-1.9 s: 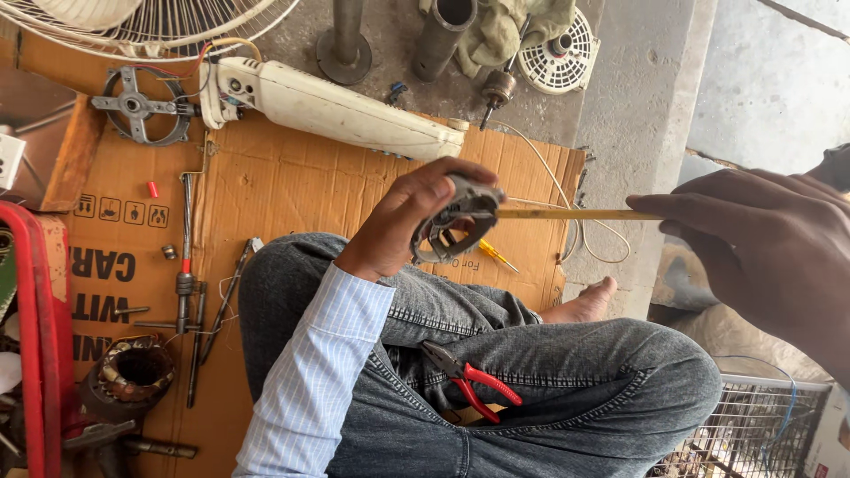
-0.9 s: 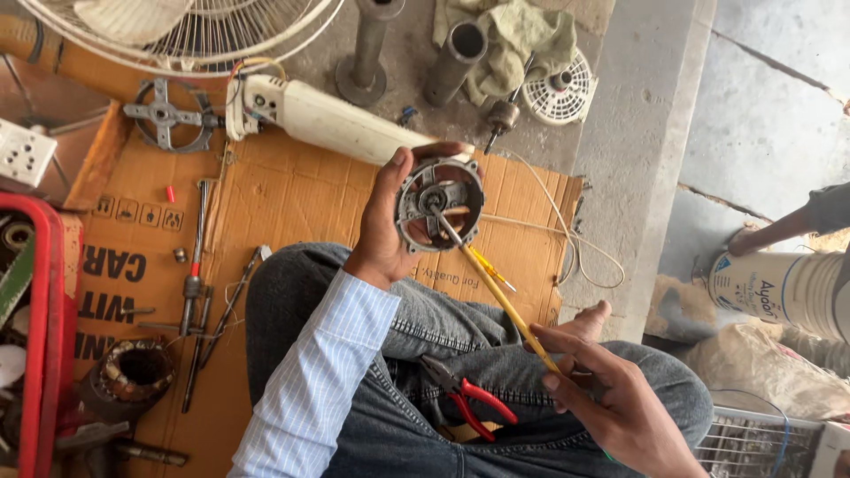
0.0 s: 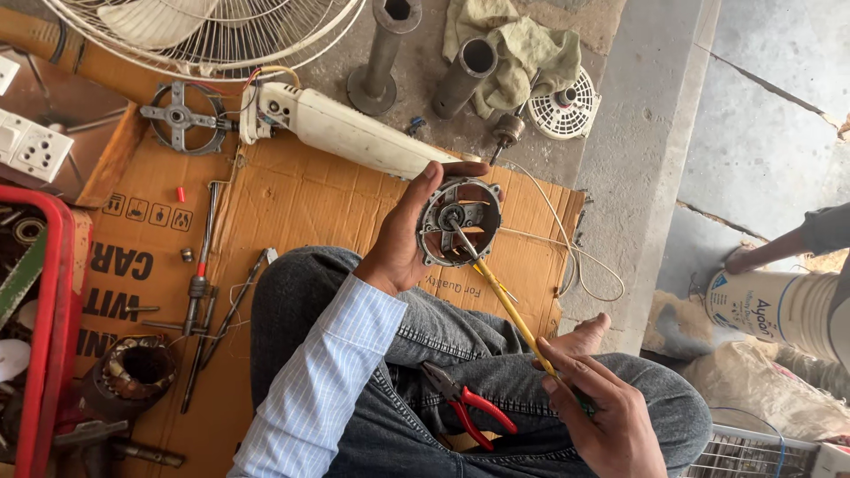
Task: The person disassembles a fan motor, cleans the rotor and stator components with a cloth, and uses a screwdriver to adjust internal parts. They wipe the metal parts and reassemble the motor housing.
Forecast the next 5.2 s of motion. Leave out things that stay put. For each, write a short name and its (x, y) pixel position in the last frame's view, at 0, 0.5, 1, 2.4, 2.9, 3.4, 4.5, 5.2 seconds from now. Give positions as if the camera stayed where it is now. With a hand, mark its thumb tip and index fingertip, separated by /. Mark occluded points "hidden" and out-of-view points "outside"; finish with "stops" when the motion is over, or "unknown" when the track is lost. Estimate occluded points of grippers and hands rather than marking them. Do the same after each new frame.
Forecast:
round grey metal motor end cover: (460, 222) (463, 236) (458, 246) (456, 239) (457, 237) (454, 219) (464, 224) (466, 223)
long yellow-shafted screwdriver with green handle: (521, 325) (564, 301) (576, 282) (556, 301) (552, 307) (557, 304) (527, 318) (526, 322)
left hand: (430, 162)/(481, 170) (450, 174)/(496, 191) (460, 190)/(494, 212) (454, 199)/(478, 206) (456, 201)/(478, 207) (423, 166)/(470, 176) (437, 171)/(479, 181) (443, 175)/(479, 183)
right hand: (552, 386)/(545, 342) (624, 353)/(601, 331) (662, 326)/(605, 289) (640, 370)/(578, 317) (624, 379)/(571, 321) (609, 369)/(591, 331) (557, 388)/(546, 353) (558, 392)/(544, 355)

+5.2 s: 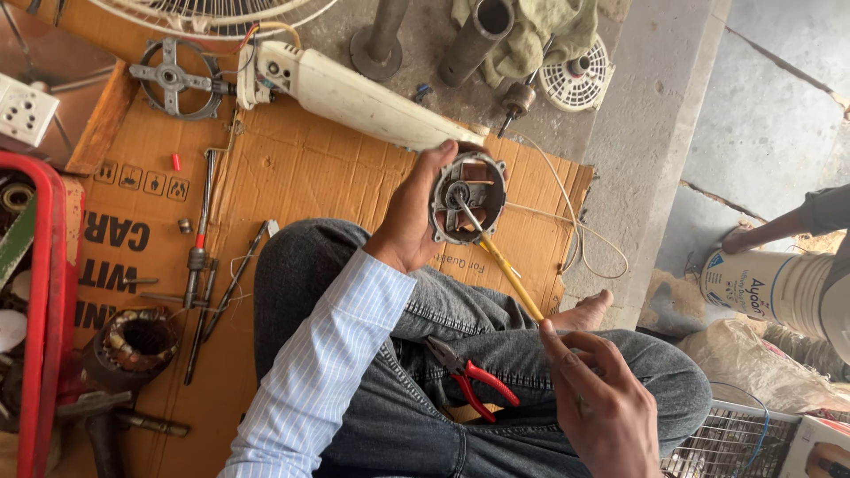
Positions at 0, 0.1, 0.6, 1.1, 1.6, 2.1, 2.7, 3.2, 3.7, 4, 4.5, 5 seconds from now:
round grey metal motor end cover: (467, 198) (468, 204) (474, 214) (472, 195) (455, 191) (462, 199) (453, 201) (456, 199) (455, 199) (456, 200) (467, 199) (469, 202)
long yellow-shafted screwdriver with green handle: (525, 299) (525, 304) (538, 284) (554, 273) (550, 277) (559, 277) (543, 266) (557, 259) (551, 256) (552, 257) (567, 264) (551, 278)
left hand: (445, 147)/(481, 157) (446, 149)/(482, 159) (467, 168)/(490, 175) (485, 181)/(489, 174) (427, 141)/(466, 143) (451, 169)/(474, 159) (425, 148)/(465, 150) (433, 162)/(463, 155) (437, 168)/(458, 157) (437, 166)/(461, 159) (456, 167)/(479, 159) (471, 180)/(485, 173)
right hand: (555, 367)/(543, 331) (559, 365)/(544, 330) (582, 342)/(561, 294) (606, 328)/(570, 279) (609, 336)/(583, 291) (621, 340)/(584, 294) (602, 323)/(567, 279) (632, 314)/(578, 272) (634, 316)/(573, 264) (635, 312)/(578, 271) (625, 310)/(598, 281) (598, 329)/(575, 289)

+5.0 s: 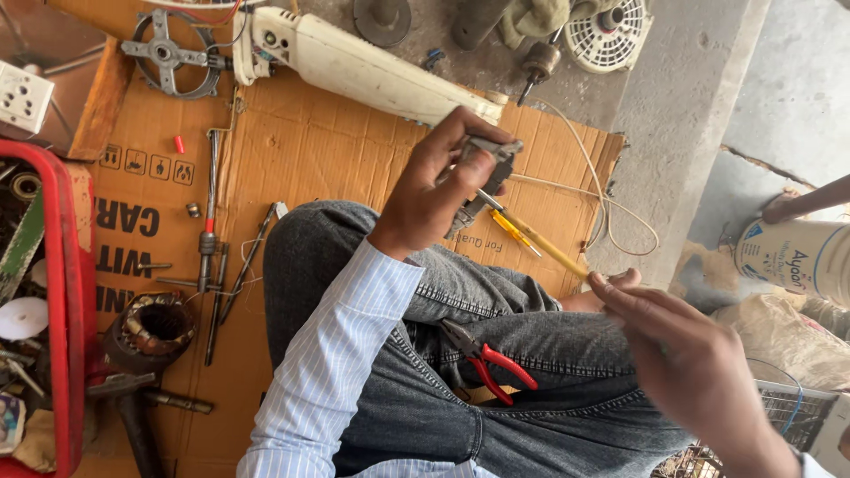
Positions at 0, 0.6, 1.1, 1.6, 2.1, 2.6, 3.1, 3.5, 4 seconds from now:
round grey metal motor end cover: (482, 179) (471, 188) (467, 197) (469, 196) (470, 189) (468, 191) (468, 190) (472, 189) (449, 156)
long yellow-shafted screwdriver with green handle: (567, 262) (580, 267) (588, 254) (589, 243) (574, 246) (587, 236) (588, 236) (581, 235) (597, 222)
left hand: (485, 155)/(501, 147) (451, 124)/(497, 138) (455, 135)/(497, 151) (459, 139)/(495, 153) (451, 132)/(494, 139) (463, 149)/(490, 153) (463, 146)/(486, 152) (466, 148)/(485, 152) (404, 106)/(452, 98)
right hand: (615, 317)/(592, 274) (649, 331)/(615, 281) (663, 300)/(622, 267) (675, 282)/(623, 258) (636, 285)/(609, 265) (662, 278)/(618, 247) (682, 288)/(620, 252) (666, 289)/(606, 250) (675, 278)/(638, 248)

